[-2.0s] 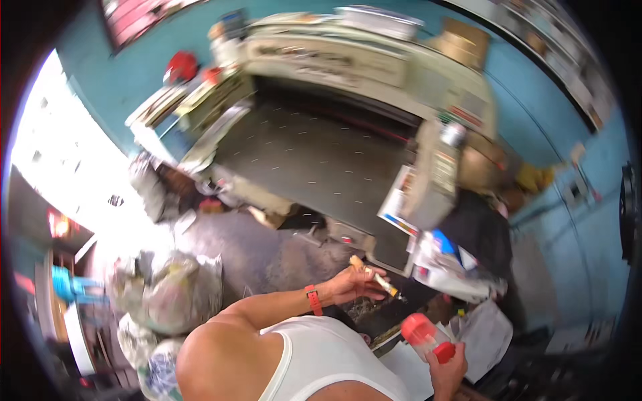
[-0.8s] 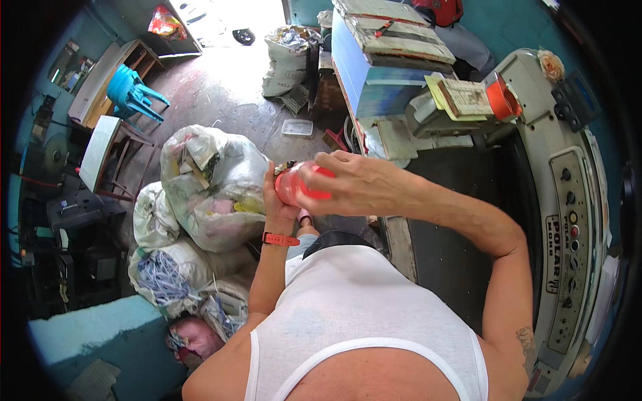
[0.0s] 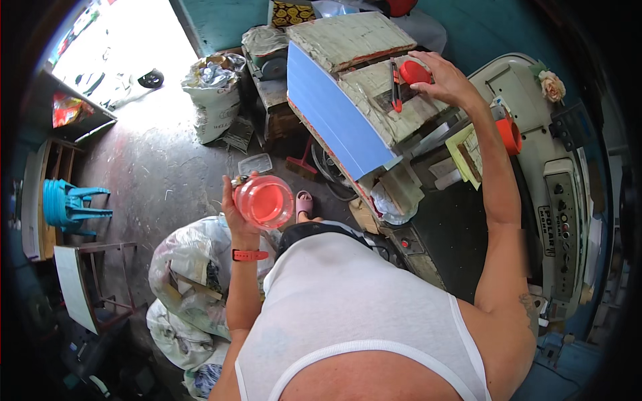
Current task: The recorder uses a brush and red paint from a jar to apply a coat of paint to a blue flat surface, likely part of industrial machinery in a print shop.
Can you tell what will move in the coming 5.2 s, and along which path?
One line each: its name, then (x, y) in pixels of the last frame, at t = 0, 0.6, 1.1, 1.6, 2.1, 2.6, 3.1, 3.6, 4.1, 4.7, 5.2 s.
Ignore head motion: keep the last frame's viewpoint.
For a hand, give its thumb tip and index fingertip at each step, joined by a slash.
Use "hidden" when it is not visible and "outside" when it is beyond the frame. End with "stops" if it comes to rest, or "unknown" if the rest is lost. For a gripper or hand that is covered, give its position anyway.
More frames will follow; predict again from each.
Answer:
clear plastic jar of red paint: (265, 202) (213, 100) (189, 73) (169, 86) (172, 87) (168, 93) (157, 96) (177, 96) (199, 83) (198, 88) (211, 95)
red and black utility knife: (395, 86) (408, 66) (343, 189) (337, 183) (361, 167) (325, 154) (310, 150) (465, 143) (508, 143) (503, 136) (491, 143)
left hand: (226, 181)/(243, 181) (197, 91)/(219, 80) (189, 87)/(202, 65) (172, 67)/(183, 73) (177, 65)/(181, 73) (176, 69)/(179, 77) (166, 68)/(169, 76) (176, 75)/(185, 86) (186, 71)/(203, 71) (185, 77)/(203, 75) (196, 74)/(214, 79)
right hand: (417, 81)/(414, 53) (411, 86)/(419, 88) (338, 191)/(344, 194) (335, 185)/(341, 187) (342, 171)/(350, 173) (317, 161)/(327, 158) (299, 156)/(304, 155) (453, 157)/(454, 159) (509, 154)/(503, 151) (503, 143)/(500, 156) (496, 146)/(506, 150)

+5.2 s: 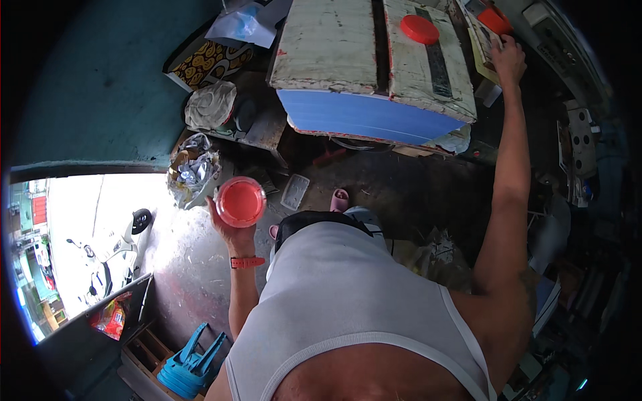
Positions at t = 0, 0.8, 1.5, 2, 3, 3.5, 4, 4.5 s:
clear plastic jar of red paint: (241, 202) (261, 267) (277, 231) (306, 224) (283, 244) (270, 224) (287, 211) (320, 201)
paintbrush with yellow and black handle: hidden (251, 239) (300, 314) (329, 264) (270, 290) (258, 253) (291, 236) (336, 222)
left hand: (206, 202)/(225, 186) (237, 221)/(260, 233) (257, 203)/(266, 207) (275, 204)/(301, 202) (279, 254)/(279, 227) (272, 233)/(269, 203) (294, 223)/(292, 189) (323, 212)/(319, 175)
right hand: (497, 36)/(503, 33) (246, 244)/(236, 241) (298, 312)/(298, 309) (322, 259)/(330, 256) (267, 292)/(274, 290) (257, 257)/(260, 253) (291, 236)/(297, 234) (335, 228)/(342, 223)

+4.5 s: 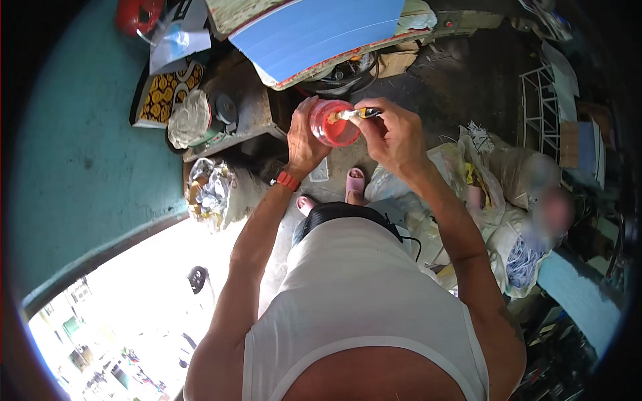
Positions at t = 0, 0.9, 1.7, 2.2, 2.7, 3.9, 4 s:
clear plastic jar of red paint: (334, 123) (338, 116) (342, 91) (339, 101) (342, 104) (342, 87) (342, 88)
paintbrush with yellow and black handle: (356, 113) (355, 108) (385, 82) (359, 99) (364, 95) (377, 78) (376, 78)
left hand: (344, 134)/(317, 98) (341, 126)/(321, 93) (342, 108)/(320, 77) (337, 113)/(322, 80) (340, 115)/(327, 82) (349, 103)/(330, 78) (349, 104)/(331, 78)
right hand: (359, 120)/(362, 110) (353, 110)/(366, 108) (406, 74)/(405, 82) (354, 100)/(360, 95) (360, 90)/(371, 91) (397, 77)/(392, 75) (397, 76)/(392, 75)

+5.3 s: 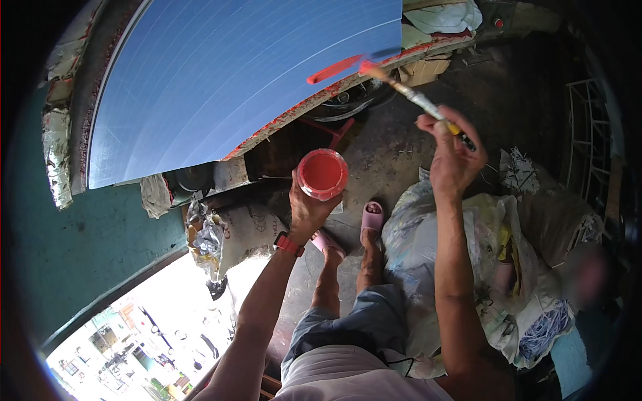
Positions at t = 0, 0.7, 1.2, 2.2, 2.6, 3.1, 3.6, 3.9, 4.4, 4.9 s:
clear plastic jar of red paint: (322, 174) (311, 193) (308, 200) (303, 206) (303, 208) stops
paintbrush with yellow and black handle: (419, 100) (380, 108) (395, 115) (427, 102) (446, 98) (386, 109) (418, 97) (469, 85) (448, 89) (425, 102)
left hand: (345, 194)/(314, 166) (335, 209)/(311, 184) (334, 215)/(309, 188) (331, 219)/(308, 192) (331, 221)/(306, 193) (331, 222)/(307, 195) (334, 224)/(311, 194) stops
right hand: (433, 122)/(436, 106) (399, 119)/(403, 105) (413, 119)/(413, 107) (441, 103)/(440, 105) (459, 103)/(456, 102) (404, 108)/(405, 108) (443, 92)/(441, 93) (479, 89)/(476, 90) (463, 93)/(461, 94) (442, 99)/(445, 101)

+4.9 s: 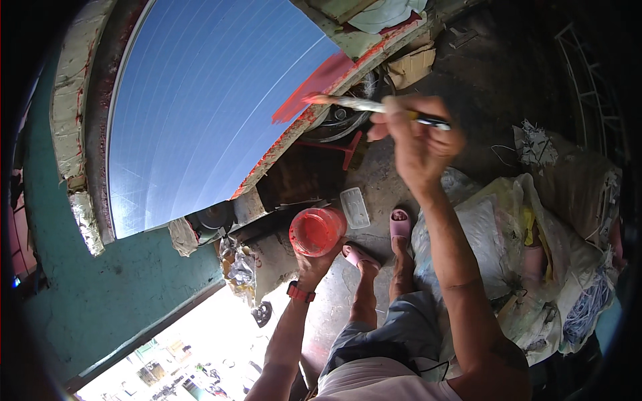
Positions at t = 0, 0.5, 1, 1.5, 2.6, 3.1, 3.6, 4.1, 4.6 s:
clear plastic jar of red paint: (317, 232) (309, 242) (268, 267) (256, 275) (290, 263) (313, 198) (322, 179) (317, 179) (301, 182)
paintbrush with yellow and black handle: (376, 107) (380, 112) (351, 132) (326, 137) (286, 305) (348, 206) (363, 181) (347, 169) (319, 151)
left hand: (347, 242)/(321, 216) (339, 255)/(313, 226) (295, 278)/(269, 249) (281, 288)/(260, 262) (296, 263)/(264, 242) (332, 214)/(289, 184) (343, 198)/(301, 165) (337, 198)/(298, 168) (326, 200)/(291, 176)
right hand: (393, 98)/(397, 99) (397, 129)/(401, 126) (350, 157)/(350, 158) (332, 151)/(328, 157) (287, 305)/(290, 304) (371, 200)/(373, 202) (386, 180)/(387, 170) (377, 154)/(377, 169) (350, 154)/(342, 142)

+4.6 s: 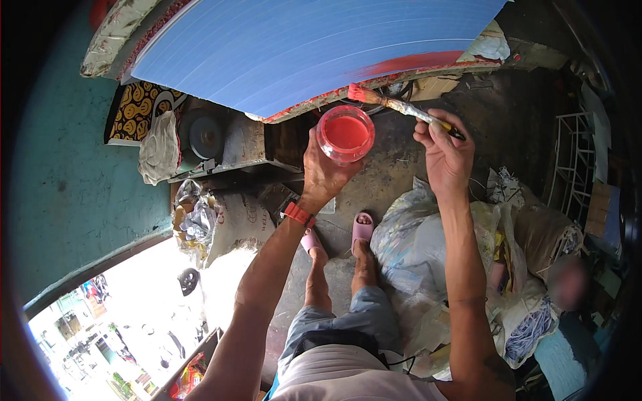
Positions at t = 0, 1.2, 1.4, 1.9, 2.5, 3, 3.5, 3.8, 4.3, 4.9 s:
clear plastic jar of red paint: (345, 134) (251, 226) (244, 228) (242, 229) (252, 228) (266, 222) (279, 215) (279, 213) (282, 211) (295, 209)
paintbrush with yellow and black handle: (407, 109) (303, 148) (394, 122) (376, 102) (355, 128) (486, 97) (480, 103) (468, 85) (495, 98) (463, 93)
left hand: (364, 160)/(336, 125) (277, 242)/(254, 212) (270, 244)/(251, 216) (268, 248)/(248, 219) (276, 246)/(255, 215) (291, 243)/(270, 207) (306, 237)/(286, 201) (304, 233)/(284, 201) (306, 233)/(286, 198) (321, 232)/(302, 194)
right hand: (438, 124)/(431, 112) (313, 160)/(322, 156) (377, 139)/(386, 135) (390, 119)/(393, 111) (362, 138)/(369, 134) (488, 109)/(491, 103) (485, 114)/(486, 110) (485, 92)/(479, 91) (500, 103)/(495, 105) (482, 96)/(479, 98)

